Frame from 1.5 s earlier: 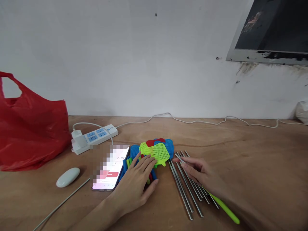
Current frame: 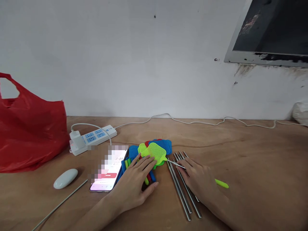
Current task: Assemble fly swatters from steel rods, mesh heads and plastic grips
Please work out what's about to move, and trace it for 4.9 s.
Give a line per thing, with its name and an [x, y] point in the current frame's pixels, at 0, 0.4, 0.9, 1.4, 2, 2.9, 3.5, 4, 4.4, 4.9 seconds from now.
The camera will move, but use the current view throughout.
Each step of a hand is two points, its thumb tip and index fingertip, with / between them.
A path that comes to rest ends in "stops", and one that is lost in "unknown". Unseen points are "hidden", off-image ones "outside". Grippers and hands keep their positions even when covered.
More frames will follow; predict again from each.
lime green mesh swatter head: [155, 153] [155, 151] [152, 150] [155, 153] [152, 155] [166, 141] [157, 147] [150, 167] [137, 171] [135, 172]
steel rod with lime green grip: [197, 173] [196, 172] [198, 168] [201, 169] [198, 175] [203, 186] [199, 185] [198, 166] [189, 175] [192, 176]
left hand: [157, 183]/[160, 162] [157, 180]/[160, 160] [142, 156]/[143, 142] [142, 157]/[145, 146] [142, 159]/[142, 147] [148, 161]/[150, 166] [139, 156]/[138, 149] [143, 165]/[148, 155] [159, 177]/[161, 179] [156, 178]/[161, 182]
right hand: [179, 164]/[178, 166] [179, 162]/[179, 165] [183, 162]/[181, 162] [184, 163]/[182, 164] [180, 167]/[179, 171] [181, 161]/[175, 167] [179, 168]/[174, 166] [184, 166]/[176, 163] [176, 177]/[171, 177] [178, 178]/[175, 177]

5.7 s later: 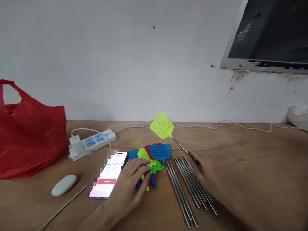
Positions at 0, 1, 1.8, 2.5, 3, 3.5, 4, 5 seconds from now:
lime green mesh swatter head: [162, 126] [138, 158] [147, 153] [179, 145] stops
steel rod with lime green grip: [194, 160] [193, 164] [189, 169] [202, 170] [203, 174] stops
steel telescopic rod: [184, 194] [184, 194] [184, 194] [184, 194] [184, 194] [183, 194] [187, 176] [186, 160]
blue plastic grip: [153, 181] [153, 181] [153, 181] [153, 181] [153, 181] [152, 177] [155, 174] [154, 176]
left hand: [147, 175]/[155, 170] [138, 156]/[136, 158] [133, 155]/[134, 149] [149, 174]/[152, 179] [147, 174]/[150, 175] [155, 186]/[159, 185] [157, 185]/[160, 185] [152, 183]/[160, 171]
right hand: [190, 159]/[184, 153] [195, 165]/[197, 169] [181, 166]/[184, 169] [200, 165]/[198, 165] [180, 181]/[182, 183] [183, 182]/[185, 186] [187, 162]/[190, 168] [191, 158]/[190, 158]

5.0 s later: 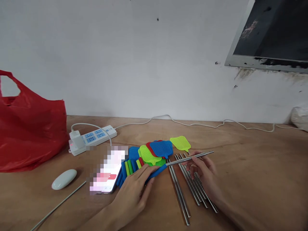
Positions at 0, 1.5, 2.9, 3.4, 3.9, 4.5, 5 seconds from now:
steel telescopic rod: [190, 158] [165, 187] [155, 168] [160, 176] [159, 178] stops
blue plastic grip: [155, 173] [147, 189] hidden hidden hidden hidden hidden
blue mesh swatter head: [161, 149] [162, 148] [176, 149] [180, 148] [181, 154] [184, 153] [187, 153]
left hand: [152, 180]/[161, 168] [158, 187]/[152, 192] [153, 171]/[152, 180] [159, 177]/[155, 189] [159, 179]/[154, 188] [159, 179]/[153, 187] [160, 180]/[152, 191]
right hand: [193, 156]/[192, 156] [167, 153]/[165, 145] [183, 158]/[173, 150] [184, 159]/[171, 150] [183, 164]/[171, 153] [184, 162]/[172, 153] [184, 163]/[169, 157]

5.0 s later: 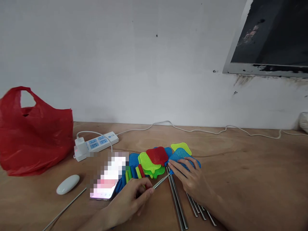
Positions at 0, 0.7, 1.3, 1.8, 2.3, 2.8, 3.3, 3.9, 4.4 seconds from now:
blue mesh swatter head: [183, 161] [183, 164] [185, 161] [185, 165] [199, 155] [189, 170] [185, 177] [185, 165] [184, 167]
left hand: [157, 188]/[150, 199] [158, 189]/[153, 206] [158, 189]/[147, 204] [156, 191]/[144, 204] [156, 191]/[149, 206] [155, 190]/[147, 205] stops
right hand: [182, 171]/[168, 165] [181, 174]/[166, 169] [188, 165]/[186, 148] [184, 161]/[180, 156] [195, 149]/[199, 157] [184, 162]/[186, 167] [180, 167]/[175, 168] [187, 156]/[185, 150] [184, 157]/[183, 153]

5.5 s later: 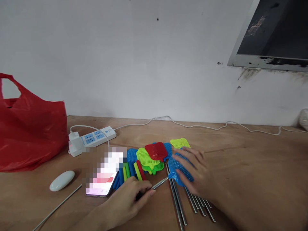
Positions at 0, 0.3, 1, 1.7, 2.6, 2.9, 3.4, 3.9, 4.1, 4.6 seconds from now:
steel telescopic rod: [155, 187] [156, 190] [160, 182] [163, 178] [157, 179] [159, 176] [158, 174] [168, 164] [170, 168] [200, 161]
blue plastic grip: hidden hidden hidden [140, 193] [141, 190] [142, 188] [141, 186] [150, 180] [152, 183] [217, 193]
blue mesh swatter head: [183, 166] [186, 167] [190, 155] [196, 152] [184, 155] [186, 154] [186, 152] [193, 144] [198, 149] [184, 133]
left hand: [155, 190]/[145, 203] [156, 193]/[145, 207] [156, 189]/[148, 204] [155, 188]/[146, 201] [154, 185]/[147, 199] [153, 186]/[147, 198] [153, 182]/[147, 194] [149, 187]/[153, 178] [152, 190]/[154, 190] [153, 190]/[149, 200]
right hand: [178, 170]/[173, 157] [172, 179]/[165, 180] [183, 165]/[177, 159] [201, 142]/[196, 146] [188, 151]/[186, 146] [191, 149]/[189, 146] [190, 149]/[188, 144] [196, 149]/[190, 154] [178, 164]/[173, 165] [191, 149]/[190, 152]

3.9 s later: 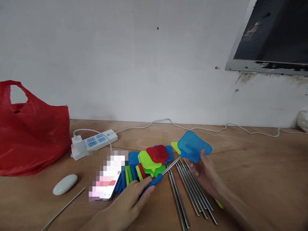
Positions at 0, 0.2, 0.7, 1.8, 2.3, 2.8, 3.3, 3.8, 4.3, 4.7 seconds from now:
steel telescopic rod: [170, 167] [173, 170] [201, 164] [196, 164] stops
blue plastic grip: [152, 184] [154, 186] [218, 195] hidden [213, 186] hidden hidden hidden hidden hidden
blue mesh swatter head: [194, 146] [199, 151] [185, 136] [185, 148] stops
steel telescopic rod: [179, 196] [179, 196] [179, 196] [179, 196] [183, 195] [187, 185] [189, 180] [188, 167] [183, 167] [182, 166]
red plastic grip: [142, 172] [142, 172] [142, 172] [142, 172] [142, 172] [142, 172] [142, 172] [153, 187] [155, 195] [152, 190]
left hand: [152, 190]/[154, 181] [154, 193]/[156, 193] [155, 193]/[152, 204] [152, 188]/[151, 198] [153, 187]/[151, 198] [148, 177]/[150, 171] [153, 187]/[145, 163] [151, 190]/[160, 174] [156, 200]/[163, 193] [154, 191]/[159, 185]
right hand: [196, 151]/[191, 157] [180, 167]/[175, 168] [192, 152]/[190, 155] [177, 184]/[180, 183] [180, 188]/[184, 190] [181, 176]/[187, 179] [184, 165]/[185, 169] [186, 158]/[185, 163] [189, 155]/[184, 163] [190, 156]/[183, 162]

